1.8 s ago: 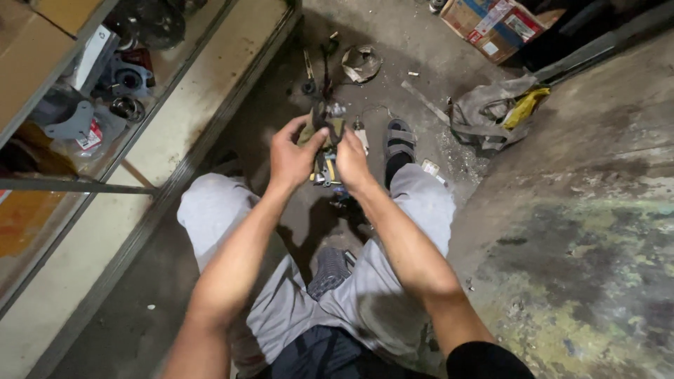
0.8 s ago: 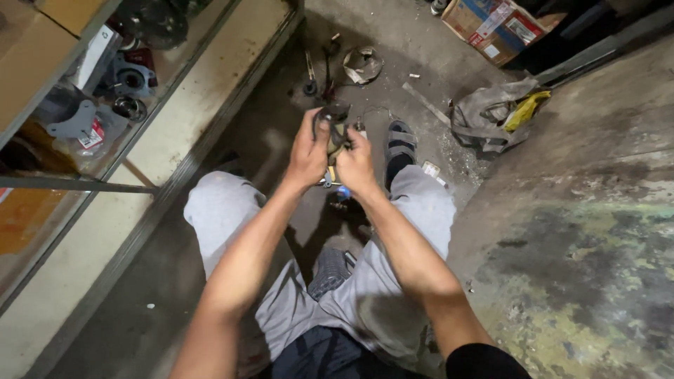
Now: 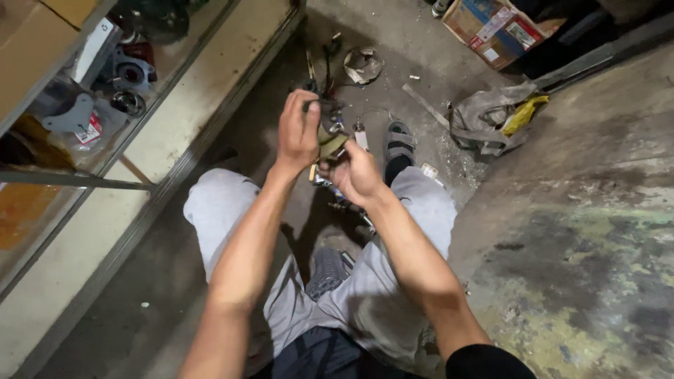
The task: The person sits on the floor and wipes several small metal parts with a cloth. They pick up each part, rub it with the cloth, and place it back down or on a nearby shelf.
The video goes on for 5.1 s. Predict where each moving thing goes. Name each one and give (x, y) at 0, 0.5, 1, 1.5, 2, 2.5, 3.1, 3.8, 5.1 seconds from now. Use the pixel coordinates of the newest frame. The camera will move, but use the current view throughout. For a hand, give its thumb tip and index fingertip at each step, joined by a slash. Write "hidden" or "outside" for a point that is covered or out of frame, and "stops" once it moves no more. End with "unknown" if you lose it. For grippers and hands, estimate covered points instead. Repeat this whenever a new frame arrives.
olive green cloth: (329, 132) (322, 136) (313, 143) (300, 136) (332, 141) (330, 138) (297, 103) (314, 140) (325, 136)
curved metal clutch shoe: (337, 154) (331, 141) (325, 129) (318, 116) (318, 108) (335, 116) (325, 138) (310, 113) (16, 308)
left hand: (318, 107)/(318, 104) (309, 109)/(314, 109) (302, 109)/(314, 101) (262, 105)/(307, 96) (333, 126)/(326, 108) (326, 158)/(323, 123) (290, 109)/(287, 100) (303, 106)/(310, 103) outside
right hand: (341, 140)/(326, 138) (328, 155)/(332, 130) (333, 143)/(314, 140) (322, 145)/(323, 127) (343, 139)/(340, 125) (343, 123)/(337, 129) (335, 120)/(331, 136) (330, 117)/(323, 111) (335, 138)/(323, 124)

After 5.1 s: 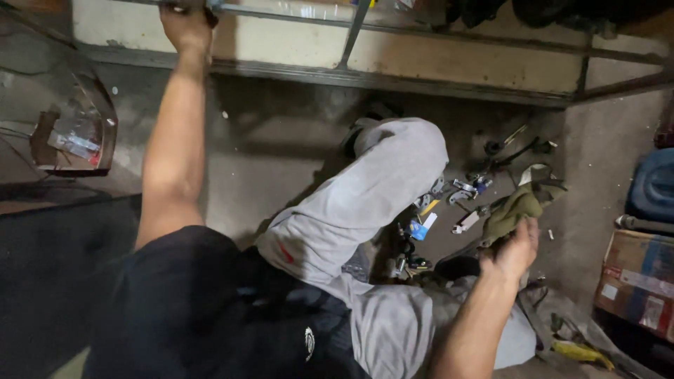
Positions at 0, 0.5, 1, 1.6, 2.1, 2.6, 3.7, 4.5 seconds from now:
olive green cloth: (518, 208) (528, 212) (530, 219) (550, 212) hidden hidden (645, 321) (644, 225)
curved metal clutch shoe: hidden hidden hidden hidden (432, 175) (432, 175) (464, 171) (498, 160)
right hand: (523, 219)/(528, 202) (526, 223)/(533, 208) (531, 226)/(536, 212) (562, 228)/(569, 211) unknown

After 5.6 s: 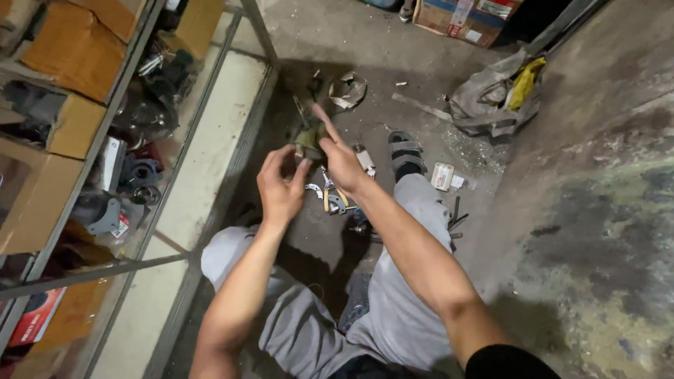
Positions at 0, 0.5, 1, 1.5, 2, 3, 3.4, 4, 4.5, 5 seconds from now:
olive green cloth: (309, 139) (339, 117) (335, 121) (345, 122) (308, 141) (336, 133) (323, 161) (316, 167) (347, 133) (324, 146)
curved metal clutch shoe: (300, 154) (335, 148) (325, 172) (314, 152) (294, 144) (300, 151) (303, 155) (304, 175) (327, 159) (311, 160)
left hand: (307, 162)/(295, 148) (328, 168)/(318, 149) (319, 172)/(327, 174) (317, 170)/(320, 157) (297, 168)/(292, 149) (290, 157)/(286, 145) (296, 161)/(292, 147) (313, 172)/(292, 164) (302, 149)/(296, 162) (293, 144)/(304, 160)
right hand: (320, 132)/(304, 121) (351, 114)/(335, 126) (345, 118)/(322, 141) (356, 116)/(327, 110) (313, 144)/(297, 138) (346, 129)/(322, 128) (327, 144)/(307, 147) (314, 161)/(304, 159) (359, 132)/(349, 136) (320, 143)/(322, 126)

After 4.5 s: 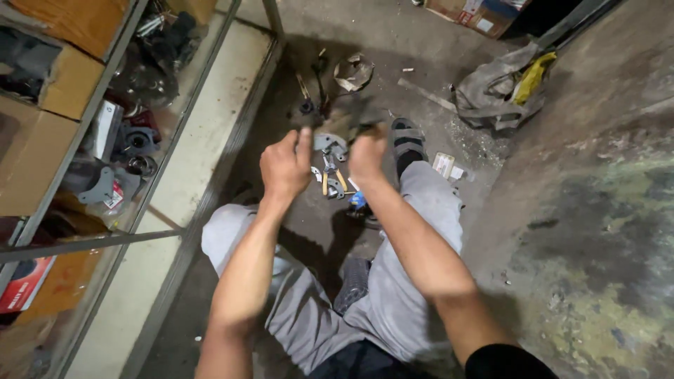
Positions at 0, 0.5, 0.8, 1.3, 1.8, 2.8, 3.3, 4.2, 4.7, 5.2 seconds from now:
olive green cloth: (353, 116) (331, 128) (341, 120) (376, 112) (340, 128) (331, 142) (347, 120) (337, 129) (330, 126) (322, 145)
curved metal clutch shoe: (327, 142) (310, 142) (312, 135) (317, 134) (320, 148) (316, 164) (326, 143) (319, 142) (307, 133) (300, 125)
left hand: (308, 130)/(299, 143) (298, 123)/(307, 141) (303, 128)/(315, 145) (294, 133)/(310, 156) (308, 136)/(316, 164) (319, 157)/(321, 179) (334, 149)/(323, 127) (317, 146)/(317, 125) (298, 141)/(294, 120) (293, 134)/(292, 112)
right hand: (365, 116)/(355, 119) (326, 124)/(330, 107) (337, 123)/(336, 103) (382, 102)/(367, 97) (342, 119)/(331, 115) (327, 144)/(323, 134) (341, 120)/(337, 112) (330, 124)/(350, 108) (338, 128)/(327, 120) (323, 141)/(309, 125)

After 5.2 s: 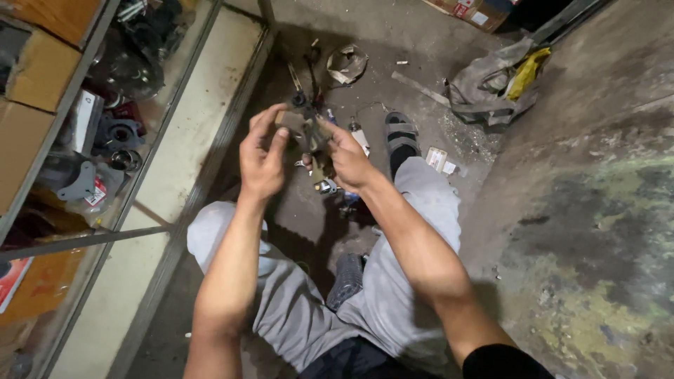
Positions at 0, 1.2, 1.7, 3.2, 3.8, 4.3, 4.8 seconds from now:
olive green cloth: (316, 142) (324, 115) (319, 121) (343, 105) (312, 134) (333, 112) (342, 108)
curved metal clutch shoe: (294, 122) (317, 143) (296, 141) (310, 142) (293, 138) (300, 132) (302, 144)
left hand: (287, 131)/(285, 108) (305, 136)/(307, 134) (284, 127)/(303, 141) (296, 129)/(324, 155) (280, 131)/(310, 132) (273, 132)/(300, 137) (279, 132)/(303, 154)
right hand: (316, 138)/(303, 121) (342, 122)/(332, 135) (314, 124)/(318, 116) (356, 97)/(322, 113) (301, 142)/(305, 108) (325, 117)/(320, 89) (330, 108)/(316, 104)

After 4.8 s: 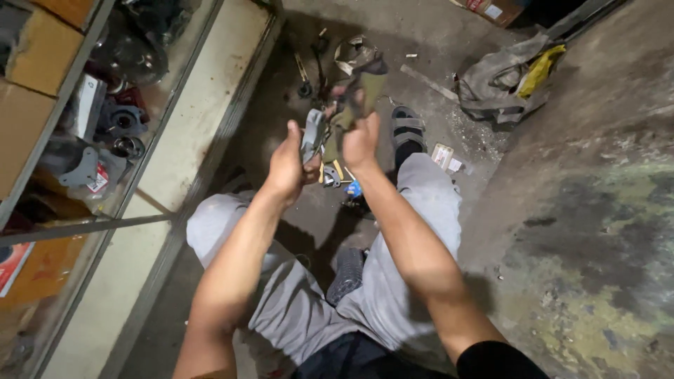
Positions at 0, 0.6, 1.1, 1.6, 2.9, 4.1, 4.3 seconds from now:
olive green cloth: (356, 100) (358, 112) (335, 117) (340, 104) (353, 90) (340, 130) (346, 130)
curved metal clutch shoe: (313, 135) (323, 138) (313, 130) (311, 124) (326, 133) (288, 137) (293, 134)
left hand: (291, 121)/(313, 145) (310, 125)/(327, 149) (307, 121)/(322, 127) (320, 132)/(310, 118) (319, 139)/(319, 114) (281, 140)/(290, 112) (285, 136)/(295, 109)
right hand: (344, 99)/(329, 95) (361, 96)/(336, 97) (330, 114)/(314, 99) (340, 107)/(322, 116) (357, 88)/(338, 95) (355, 138)/(352, 120) (360, 141)/(351, 128)

